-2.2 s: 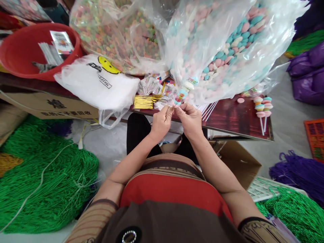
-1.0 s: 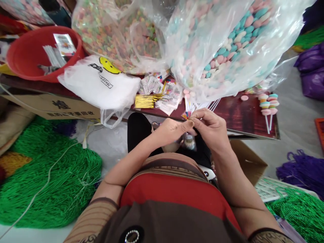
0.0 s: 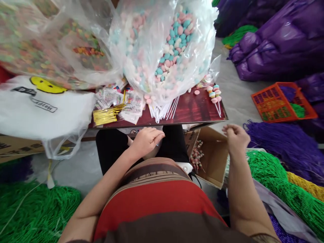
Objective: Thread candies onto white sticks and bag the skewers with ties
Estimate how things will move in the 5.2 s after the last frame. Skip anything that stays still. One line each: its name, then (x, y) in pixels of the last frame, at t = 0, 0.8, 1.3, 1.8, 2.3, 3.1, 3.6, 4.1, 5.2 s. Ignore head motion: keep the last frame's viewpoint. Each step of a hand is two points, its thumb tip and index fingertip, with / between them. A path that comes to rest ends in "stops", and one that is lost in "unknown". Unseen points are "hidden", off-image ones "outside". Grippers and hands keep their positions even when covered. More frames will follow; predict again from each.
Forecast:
candy skewer on white stick: (213, 97) (217, 98) (183, 108) (171, 107) (160, 100) (172, 109) (175, 110) (169, 122) (208, 89)
clear printed candy wrapper: hidden hidden (129, 96) (126, 95) (151, 117) (151, 122) (137, 119) (141, 120) (147, 119)
left hand: (163, 135)/(164, 137) (132, 111)/(133, 111) (130, 97)/(132, 99) (127, 96)/(131, 99) (147, 125)/(149, 123) (146, 118)/(143, 124) (128, 115)/(129, 124) (130, 117)/(130, 125) (140, 116)/(135, 125)
right hand: (226, 122)/(223, 121) (206, 109)/(208, 109) (176, 120)/(180, 120) (162, 120)/(163, 119) (149, 112)/(159, 115) (157, 114)/(162, 123) (175, 122)/(173, 124) (178, 125)/(173, 123) (218, 87)/(217, 86)

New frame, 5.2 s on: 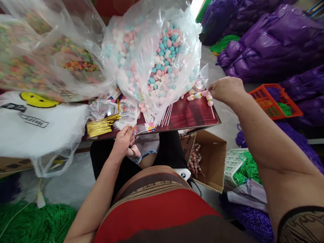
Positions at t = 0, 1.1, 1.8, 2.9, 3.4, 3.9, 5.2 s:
candy skewer on white stick: (200, 95) (197, 93) (197, 94) (180, 119) (168, 130) (168, 132) (166, 130)
clear printed candy wrapper: (143, 128) (143, 128) (144, 128) (138, 126) (142, 131) stops
round pink candy: (189, 98) (189, 98) (189, 98) (169, 115) (156, 128) (157, 133) (155, 130)
left hand: (135, 125)/(131, 135) (134, 125)/(132, 134) (135, 125)/(132, 134) (127, 126)/(127, 133) (129, 128)/(130, 134) stops
right hand: (209, 93)/(208, 92) (202, 90)/(206, 87) (201, 91)/(207, 87) (186, 123)/(187, 123) (177, 130)/(177, 131) (181, 129)/(179, 132) (181, 131)/(180, 133)

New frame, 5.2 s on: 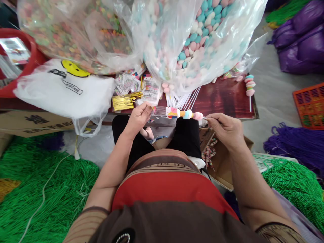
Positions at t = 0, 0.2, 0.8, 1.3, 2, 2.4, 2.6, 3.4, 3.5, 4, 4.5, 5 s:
candy skewer on white stick: (188, 115) (188, 113) (185, 120) (180, 119) (171, 110) (162, 113) (162, 113) (160, 113) (161, 111) (158, 102) (155, 107) (166, 96)
clear printed candy wrapper: (163, 111) (163, 110) (166, 116) (163, 117) (161, 100) (150, 100) (151, 96) (154, 101) (156, 99) (153, 93) (149, 96) (165, 76)
round pink candy: (176, 113) (177, 111) (172, 117) (167, 118) (163, 103) (157, 102) (154, 102) (151, 99) (154, 95) (150, 85) (158, 84) (166, 83)
left hand: (152, 106)/(150, 114) (152, 106)/(152, 113) (157, 112)/(157, 116) (152, 108)/(160, 106) (174, 111)/(170, 110) (161, 94)/(162, 98) (175, 105)/(171, 108) (162, 110)/(167, 105) (156, 106)/(164, 102) (171, 112)/(169, 109) (154, 85)/(155, 86) (174, 110)/(176, 110)
right hand: (207, 118)/(204, 120) (204, 119)/(203, 121) (199, 121)/(201, 124) (196, 122)/(192, 123) (178, 123)/(176, 123) (171, 126)/(169, 128) (171, 126)/(168, 127) (170, 124)/(165, 127) (169, 125)/(164, 128) (168, 123)/(162, 127) (166, 127)/(162, 127) (167, 120)/(163, 119)

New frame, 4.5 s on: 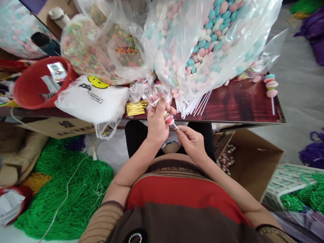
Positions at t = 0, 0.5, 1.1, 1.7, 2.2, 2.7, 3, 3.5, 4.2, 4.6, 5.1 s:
candy skewer on white stick: (165, 112) (176, 101) (181, 99) (181, 101) (185, 103) (183, 108) (178, 103) (180, 104) (183, 106) stops
clear printed candy wrapper: (159, 103) (174, 83) (184, 89) (184, 92) (189, 97) (186, 102) (178, 96) (181, 96) (185, 99) (186, 101) (186, 98)
round pink candy: (167, 90) (175, 89) (185, 84) (187, 87) (193, 90) (189, 98) (177, 91) (182, 91) (187, 96) (187, 98) (186, 93)
left hand: (164, 92)/(165, 93) (183, 114)/(186, 114) (183, 112)/(180, 106) (178, 114)/(176, 105) (180, 113)/(178, 106) (182, 110)/(180, 122) (182, 111)/(179, 118) (183, 113)/(179, 120) (179, 115)/(179, 117) (183, 114)/(180, 120) (180, 119)/(181, 112)
right hand: (176, 131)/(172, 131) (177, 124)/(173, 123) (182, 111)/(178, 110) (181, 112)/(178, 112) (183, 115)/(181, 118) (184, 118)/(182, 119) (187, 116)/(185, 112) (186, 116)/(180, 115) (184, 120)/(182, 122) (186, 119)/(183, 122) (183, 118)/(183, 113)

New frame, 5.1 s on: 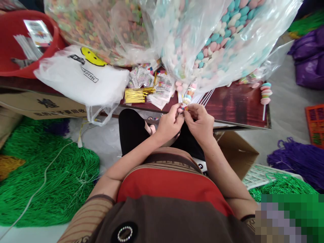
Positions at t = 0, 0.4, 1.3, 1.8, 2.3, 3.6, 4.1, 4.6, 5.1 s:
candy skewer on white stick: (188, 98) (184, 99) (185, 90) (198, 96) (170, 101) (164, 102) (179, 97) (174, 107) (174, 110)
clear printed candy wrapper: (191, 91) (184, 93) (188, 82) (202, 92) (166, 95) (160, 98) (177, 92) (169, 103) (169, 104)
round pink candy: (193, 86) (184, 89) (191, 74) (212, 80) (161, 87) (152, 87) (174, 83) (163, 96) (166, 97)
left hand: (182, 112)/(183, 105) (185, 108)/(185, 108) (180, 101)/(175, 102) (179, 110)/(178, 114) (182, 89)/(182, 89) (169, 80)/(173, 92) (182, 99)/(182, 100) (175, 92)/(176, 95) (178, 93)/(178, 95)
right hand: (185, 111)/(185, 107) (186, 110)/(182, 111) (173, 119)/(175, 116) (183, 113)/(184, 116) (181, 119)/(180, 119) (184, 122)/(180, 121) (186, 118)/(182, 116) (188, 116)/(186, 116) (179, 120)/(177, 115)

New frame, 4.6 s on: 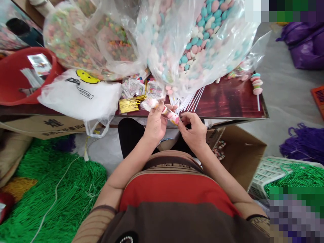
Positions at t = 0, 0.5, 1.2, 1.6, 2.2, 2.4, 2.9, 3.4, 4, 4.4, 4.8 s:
candy skewer on white stick: (165, 111) (165, 114) (165, 116) (169, 102) (168, 101) (168, 101) (163, 106) (163, 113) (162, 115) (161, 117) (159, 114)
clear printed candy wrapper: (159, 108) (160, 110) (161, 111) (167, 97) (166, 97) (165, 97) (160, 102) (159, 110) (159, 112) (158, 112) (157, 109)
round pink candy: (153, 103) (156, 103) (156, 106) (163, 88) (161, 90) (161, 89) (154, 94) (151, 105) (151, 105) (153, 106) (150, 101)
left hand: (162, 98)/(165, 100) (165, 98)/(167, 99) (161, 99)/(166, 108) (177, 110)/(178, 112) (176, 113)/(172, 122) (175, 111)/(172, 122) (146, 97)/(159, 104) (152, 96)/(160, 102) (153, 98)/(158, 105) (154, 100)/(162, 108) (152, 95)/(162, 102)
right hand: (179, 119)/(178, 118) (172, 123)/(170, 119) (168, 121)/(171, 125) (175, 120)/(173, 126) (178, 124)/(175, 121) (179, 124)/(178, 119) (180, 126)/(175, 121) (175, 128)/(171, 126) (173, 139)/(166, 128) (163, 142)/(164, 139) (178, 125)/(174, 119)

